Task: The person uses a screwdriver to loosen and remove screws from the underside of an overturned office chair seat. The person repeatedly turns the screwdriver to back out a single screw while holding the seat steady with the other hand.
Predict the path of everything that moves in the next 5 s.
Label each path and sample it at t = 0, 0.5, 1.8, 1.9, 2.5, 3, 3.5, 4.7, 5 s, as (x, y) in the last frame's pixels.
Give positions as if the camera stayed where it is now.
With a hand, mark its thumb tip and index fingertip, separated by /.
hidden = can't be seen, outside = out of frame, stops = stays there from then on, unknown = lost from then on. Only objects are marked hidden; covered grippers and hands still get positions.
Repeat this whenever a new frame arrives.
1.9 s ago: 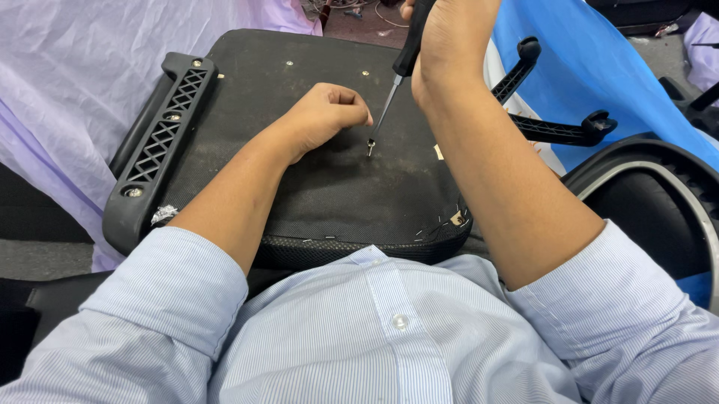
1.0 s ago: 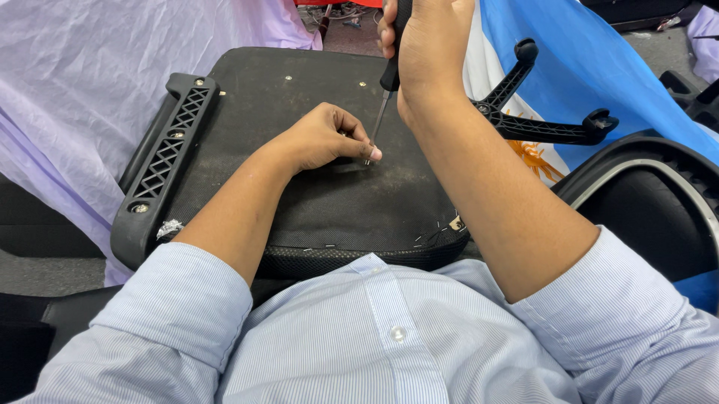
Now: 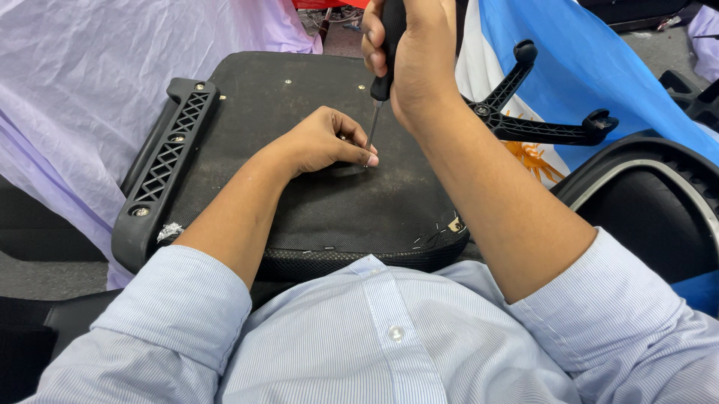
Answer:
black-handled screwdriver: (381, 86) (382, 83) (380, 92) (378, 93) (395, 81) (386, 81) (386, 85) (378, 84) (384, 84)
left hand: (373, 162)/(367, 158) (375, 161)/(362, 155) (374, 166)/(368, 160) (373, 165)/(369, 158) (364, 172)/(362, 157) (367, 172)/(361, 160) (373, 138)/(356, 153) (345, 77)/(353, 140) (345, 77)/(353, 139)
right hand: outside/(381, 17) outside/(393, 1) outside/(395, 18) outside/(391, 23) outside outside outside/(391, 11) outside/(379, 6) outside/(388, 11)

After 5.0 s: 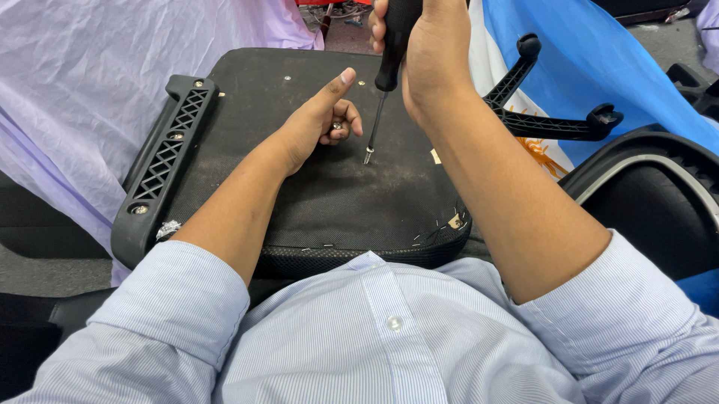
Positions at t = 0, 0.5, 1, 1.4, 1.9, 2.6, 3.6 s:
black-handled screwdriver: (386, 77) (397, 74) (388, 76) (392, 74) (401, 71) (390, 72) (374, 78)
left hand: (347, 71)/(355, 135) (347, 71)/(354, 136) (347, 71)/(352, 137) (342, 74)/(343, 129) (363, 158)/(371, 145) (361, 161)/(368, 152) (364, 158)/(366, 154)
right hand: outside/(390, 3) outside outside outside outside outside outside

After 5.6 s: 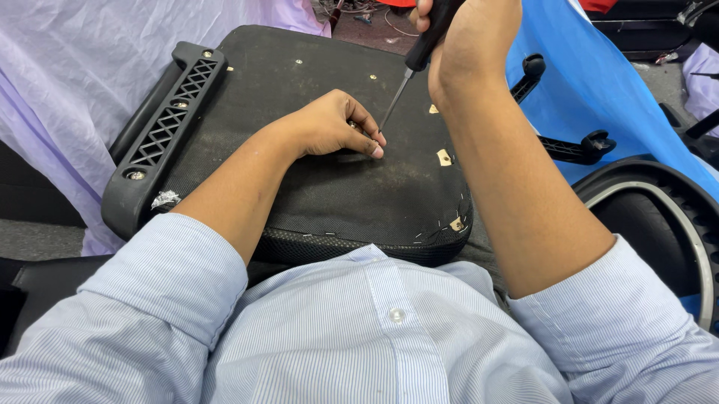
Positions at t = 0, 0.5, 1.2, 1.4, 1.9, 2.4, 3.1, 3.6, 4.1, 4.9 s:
black-handled screwdriver: hidden (409, 66) (407, 66) (404, 66) (403, 66) (392, 63) (411, 67) (413, 71) (411, 67) (393, 70)

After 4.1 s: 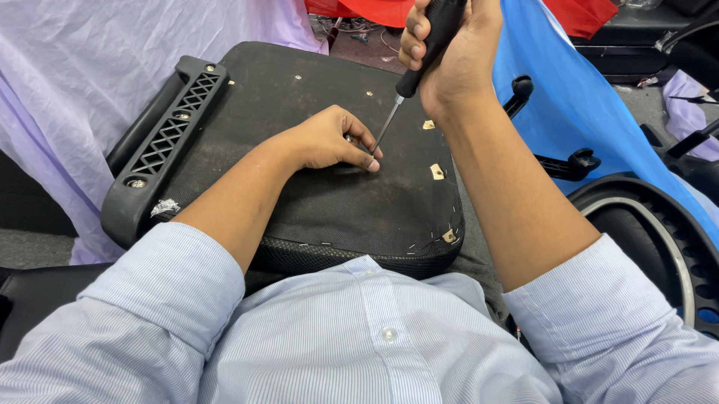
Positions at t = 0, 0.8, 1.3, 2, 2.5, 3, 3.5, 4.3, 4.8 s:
black-handled screwdriver: (409, 83) (392, 85) (398, 83) (400, 83) (388, 81) (396, 82) stops
right hand: outside/(430, 12) outside/(398, 12) outside outside/(416, 3) outside outside/(412, 8) outside/(411, 10) outside/(397, 7) outside

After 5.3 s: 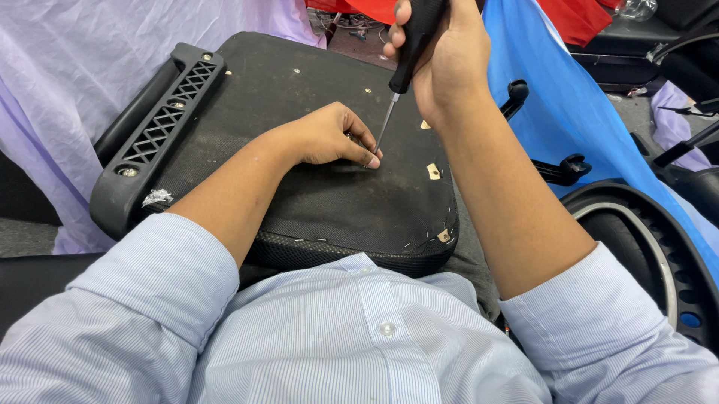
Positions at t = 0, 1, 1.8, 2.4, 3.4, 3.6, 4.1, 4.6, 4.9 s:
left hand: (374, 166)/(373, 159) (370, 170)/(367, 157) (369, 169)/(360, 160) (369, 171)/(368, 160) (379, 164)/(363, 161) stops
right hand: outside/(417, 1) outside/(427, 3) outside/(445, 3) outside/(427, 10) outside/(438, 6) outside/(433, 6) outside/(418, 10) outside outside

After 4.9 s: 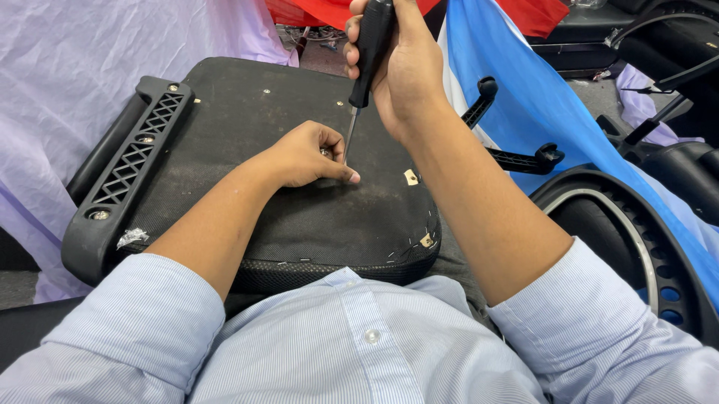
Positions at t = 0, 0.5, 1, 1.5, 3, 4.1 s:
black-handled screwdriver: (359, 94) (354, 93) (361, 93) (351, 111) (354, 92) (355, 90)
right hand: outside/(358, 10) outside/(360, 10) outside/(372, 13) (378, 4)/(348, 31) outside/(357, 12) outside/(371, 7)

